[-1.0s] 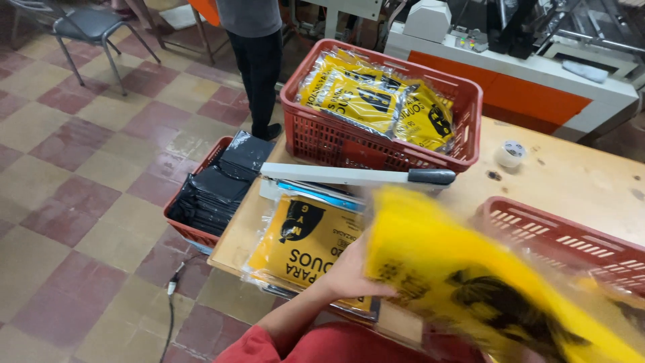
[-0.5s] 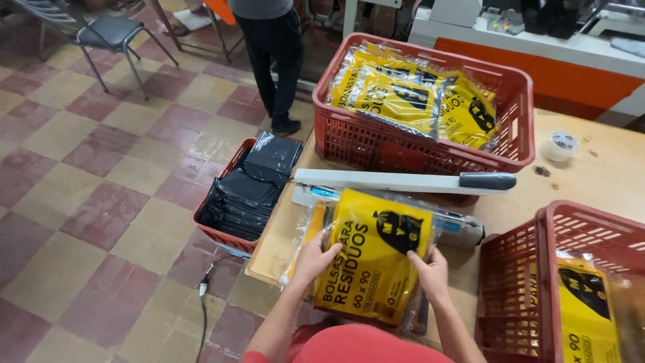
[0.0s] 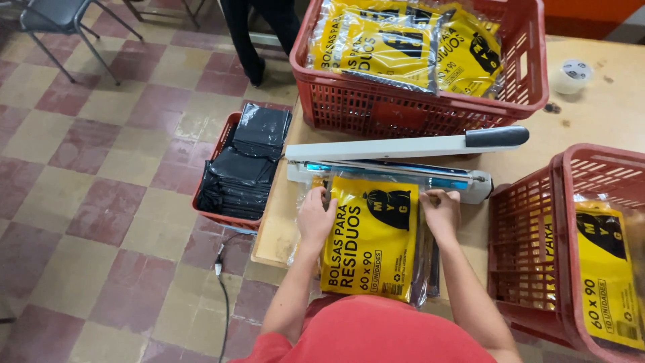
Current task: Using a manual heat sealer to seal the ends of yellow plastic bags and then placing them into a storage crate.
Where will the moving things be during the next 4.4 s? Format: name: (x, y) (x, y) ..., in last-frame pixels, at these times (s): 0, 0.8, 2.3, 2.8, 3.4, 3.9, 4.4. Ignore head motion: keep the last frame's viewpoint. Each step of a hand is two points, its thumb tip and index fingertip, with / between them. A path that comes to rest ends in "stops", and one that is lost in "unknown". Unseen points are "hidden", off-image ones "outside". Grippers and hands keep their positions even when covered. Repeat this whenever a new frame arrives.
yellow packet of waste bags: (371, 239) (367, 235) (375, 229) (375, 236) (379, 228) stops
white heat sealer arm with dark handle: (406, 146) (406, 146) (405, 150) (393, 164) stops
left hand: (337, 202)/(327, 192) (327, 193)/(326, 196) (333, 179)/(335, 188) (338, 186)/(338, 196) (358, 197)/(344, 203) (359, 199)/(344, 201) (361, 202)/(344, 201)
right hand: (420, 197)/(425, 197) (417, 188)/(416, 186) (400, 134)/(414, 140) (396, 149)/(408, 155) (386, 155)/(405, 154) stops

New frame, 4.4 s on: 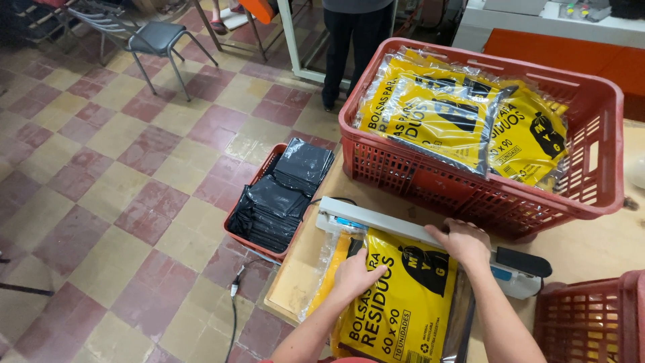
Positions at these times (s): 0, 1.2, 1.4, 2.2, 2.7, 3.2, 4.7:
yellow packet of waste bags: (400, 297) (399, 312) (404, 326) (525, 114) (518, 119) stops
yellow packet of waste bags: hidden hidden (398, 315) (398, 315) (393, 312) (390, 307) (396, 298)
white heat sealer arm with dark handle: (431, 235) (445, 224) (445, 224) (445, 224) (445, 224) (445, 224) (430, 230)
left hand: (389, 269)/(371, 261) (375, 290)/(363, 292) (375, 312)/(379, 296) (369, 253)/(355, 218) (363, 268)/(354, 258) (362, 252)/(365, 254) (361, 235)/(362, 242)
right hand: (425, 224)/(445, 225) (417, 259)/(433, 272) (419, 298)/(444, 303) (609, 164)/outside (459, 284)/(471, 279) (458, 273)/(468, 266) (426, 215)/(441, 223)

